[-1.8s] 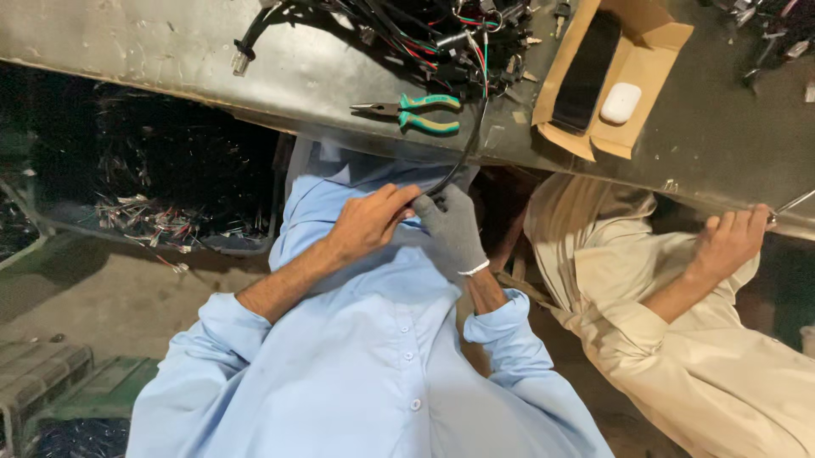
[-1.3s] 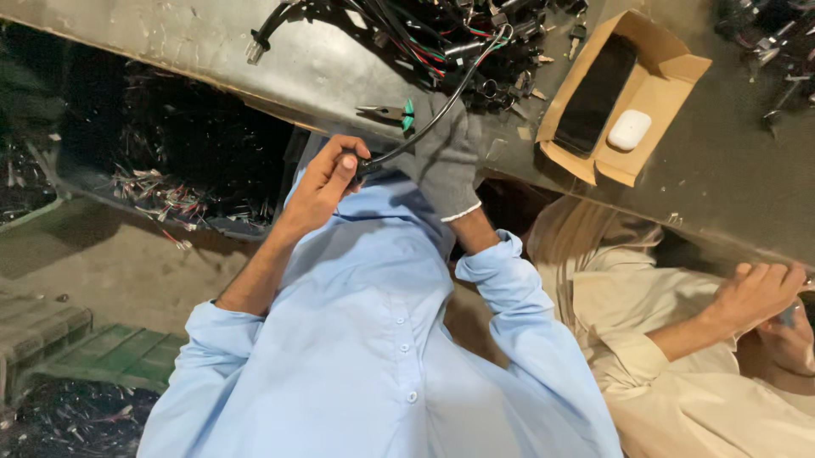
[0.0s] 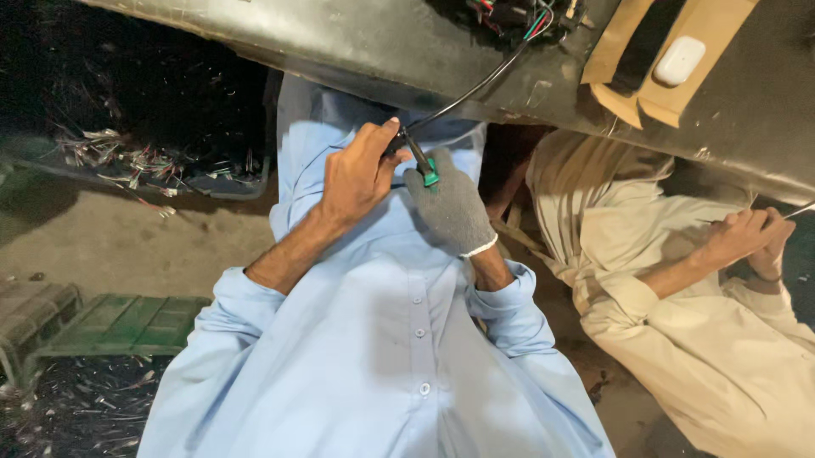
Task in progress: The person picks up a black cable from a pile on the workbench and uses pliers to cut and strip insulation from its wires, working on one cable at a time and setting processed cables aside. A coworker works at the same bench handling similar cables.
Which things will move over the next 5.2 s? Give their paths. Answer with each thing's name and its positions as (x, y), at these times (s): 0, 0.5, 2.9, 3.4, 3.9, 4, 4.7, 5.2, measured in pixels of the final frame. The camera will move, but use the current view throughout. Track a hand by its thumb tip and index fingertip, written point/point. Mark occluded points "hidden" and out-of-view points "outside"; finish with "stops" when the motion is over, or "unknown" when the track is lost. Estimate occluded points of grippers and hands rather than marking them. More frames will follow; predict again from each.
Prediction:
green-handled needle-nose pliers: (428, 170) (413, 162) (453, 62) stops
black sleeved cable with connector: hidden hidden hidden hidden (454, 166) (456, 176) (526, 80) (534, 121)
left hand: (409, 153)/(397, 118) (382, 132)/(396, 104) unknown
right hand: (410, 177)/(427, 168) (396, 172)/(414, 157) (529, 83)/(569, 40) (545, 76)/(679, 28) (473, 182)/(471, 169) (468, 190)/(468, 174) (477, 142)/(472, 137) (434, 176)/(447, 156)

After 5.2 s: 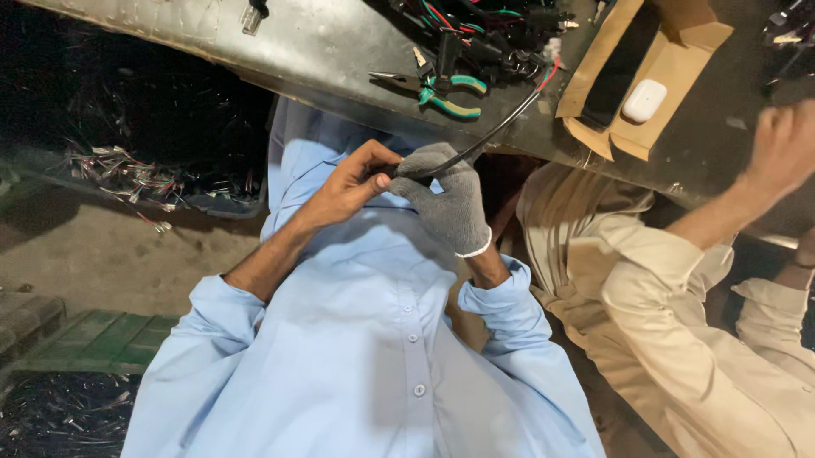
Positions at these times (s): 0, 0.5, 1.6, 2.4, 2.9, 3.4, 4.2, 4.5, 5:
green-handled needle-nose pliers: (428, 90) (428, 90) (426, 143) (450, 161) (408, 172) (413, 181) (401, 186) (397, 184) (392, 173)
black sleeved cable with connector: (484, 139) (470, 130) (438, 92) (472, 126) (466, 140) (449, 122) (439, 113) stops
left hand: (400, 174)/(407, 156) (406, 175)/(412, 156) (373, 149)/(366, 113) (395, 180)/(390, 150) (393, 189)/(387, 166) (390, 172)/(375, 144) (384, 170)/(374, 139) (381, 165)/(375, 135) (383, 161)/(371, 134)
right hand: (394, 186)/(406, 168) (401, 168)/(407, 156) (421, 128)/(440, 101) (426, 140)/(417, 143) (400, 178)/(403, 154) (400, 188)/(410, 173) (386, 191)/(402, 189) (382, 187)/(395, 183) (377, 175)/(390, 168)

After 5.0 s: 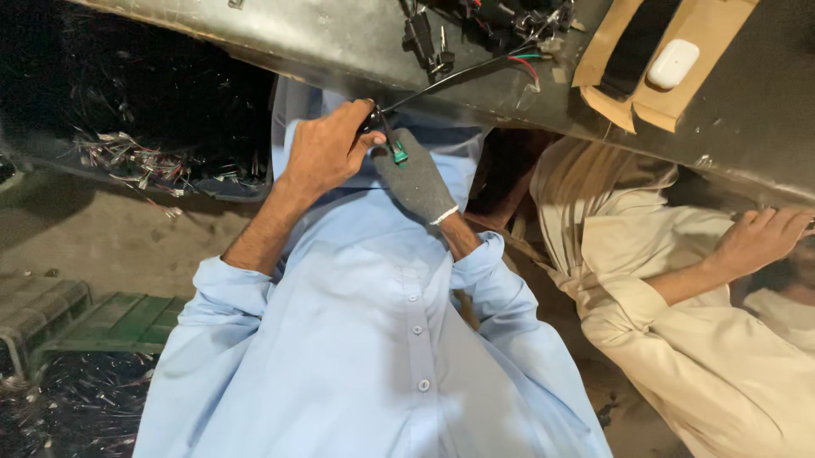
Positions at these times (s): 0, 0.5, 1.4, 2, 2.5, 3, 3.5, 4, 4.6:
green-handled needle-nose pliers: (396, 150) (415, 153) (455, 87) (471, 60) (454, 72) (468, 67) (460, 66) stops
black sleeved cable with connector: (448, 79) (455, 85) (227, 35) (145, 56) hidden hidden hidden hidden hidden
black sleeved cable with connector: hidden hidden outside outside outside outside (450, 10) (394, 141) (412, 167)
black sleeved cable with connector: hidden hidden outside outside outside outside (430, 59) stops
left hand: (383, 137)/(370, 107) (396, 145)/(383, 113) (269, 104)/(250, 87) (159, 41)/(132, 7) (328, 39)/outside outside (434, 138)/(415, 157) (356, 124)/(341, 90) (298, 115)/(280, 107)
right hand: (379, 152)/(392, 145) (393, 158)/(407, 143) (452, 68)/(463, 36) (447, 58)/(487, 9) (416, 78)/(465, 32) (442, 67)/(496, 21) (463, 102)/(433, 94) (422, 148)/(420, 132) (422, 181)/(420, 168)

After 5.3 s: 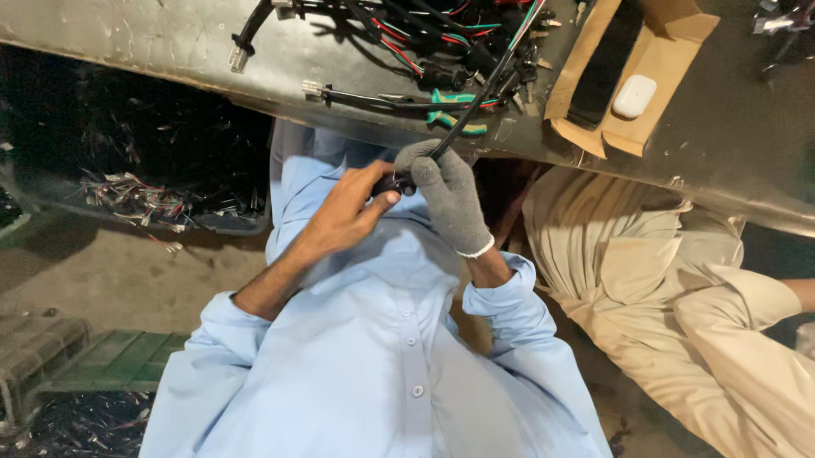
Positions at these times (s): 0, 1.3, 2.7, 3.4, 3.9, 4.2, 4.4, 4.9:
green-handled needle-nose pliers: (437, 108) (437, 108) (436, 167) (407, 187) (405, 197) (401, 188) (400, 185) (406, 189)
black sleeved cable with connector: (471, 108) (465, 99) (452, 124) (438, 134) (440, 124) (435, 121) (435, 119) (450, 142)
left hand: (399, 197)/(399, 173) (398, 171)/(402, 155) (382, 185)/(375, 162) (378, 190)/(376, 173) (380, 182)/(368, 155) (378, 176)/(368, 149) (377, 173)/(367, 144) (372, 180)/(373, 169)
right hand: (421, 162)/(411, 164) (404, 168)/(411, 158) (408, 154)/(401, 154) (396, 189)/(394, 175) (388, 204)/(400, 193) (385, 193)/(400, 178) (382, 190)/(398, 177) (392, 189)/(395, 173)

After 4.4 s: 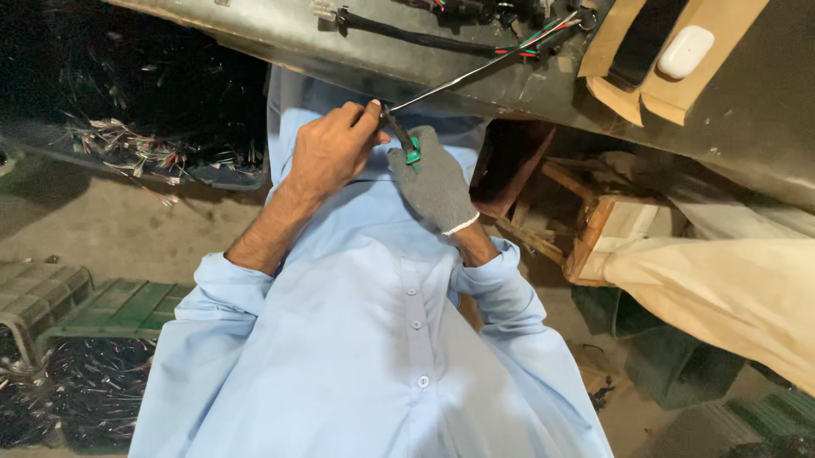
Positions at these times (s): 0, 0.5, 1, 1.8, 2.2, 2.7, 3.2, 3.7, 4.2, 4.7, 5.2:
green-handled needle-nose pliers: (411, 149) (420, 154) (412, 141) (457, 82) (437, 50) (443, 46) stops
black sleeved cable with connector: (461, 79) (483, 108) (461, 67) hidden hidden hidden hidden hidden hidden hidden hidden
black sleeved cable with connector: hidden hidden hidden hidden hidden (501, 98) (419, 143) (512, 56) (499, 138) (506, 125) (483, 89)
left hand: (387, 138)/(377, 103) (383, 147)/(384, 134) (391, 128)/(377, 99) (238, 74)/(147, 46) outside (444, 90)/(475, 61) (365, 114)/(335, 96) (401, 151)/(394, 88) (400, 135)/(383, 105) (404, 138)/(404, 111) (407, 139)/(409, 113)
right hand: (392, 157)/(411, 141) (404, 157)/(408, 138) (392, 146)/(404, 137) (445, 85)/(460, 52) (413, 66)/(454, 16) (530, 103)/(544, 81) (421, 170)/(420, 142) (430, 131)/(423, 110) (411, 141)/(414, 119) (401, 137)/(417, 118) (403, 132)/(409, 117)

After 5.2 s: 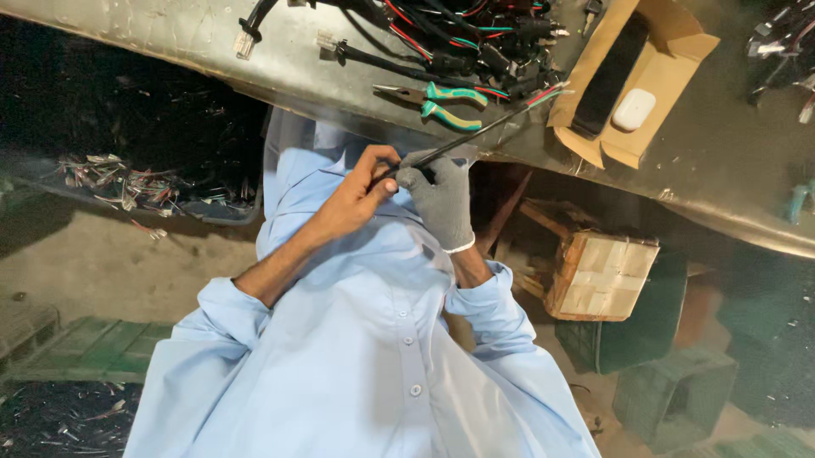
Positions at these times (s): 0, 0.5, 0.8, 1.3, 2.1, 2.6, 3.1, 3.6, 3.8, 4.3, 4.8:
green-handled needle-nose pliers: (429, 100) (429, 100) (431, 118) (430, 162) (412, 180) (404, 184) (397, 177) (407, 176) (404, 179) (447, 99) (457, 94)
black sleeved cable with connector: (469, 137) (471, 141) (448, 66) (462, 116) (460, 139) (447, 117) (448, 121) (474, 129) (458, 120) hidden hidden
left hand: (404, 177)/(405, 156) (395, 180)/(399, 150) (371, 132)/(362, 101) (388, 188)/(378, 156) (384, 177)/(389, 165) (393, 167)/(378, 136) (390, 163)/(378, 130) (392, 155)/(391, 142) (397, 161)/(383, 133) (277, 130)/(209, 101) (441, 202)/(444, 161)
right hand: (400, 172)/(405, 160) (402, 162)/(405, 159) (414, 144)/(442, 113) (402, 140)/(397, 143) (401, 183)/(398, 166) (392, 190)/(407, 182) (384, 183)/(399, 171) (384, 175)/(398, 161) (385, 183)/(396, 173) (413, 125)/(444, 83) (478, 166)/(454, 164)

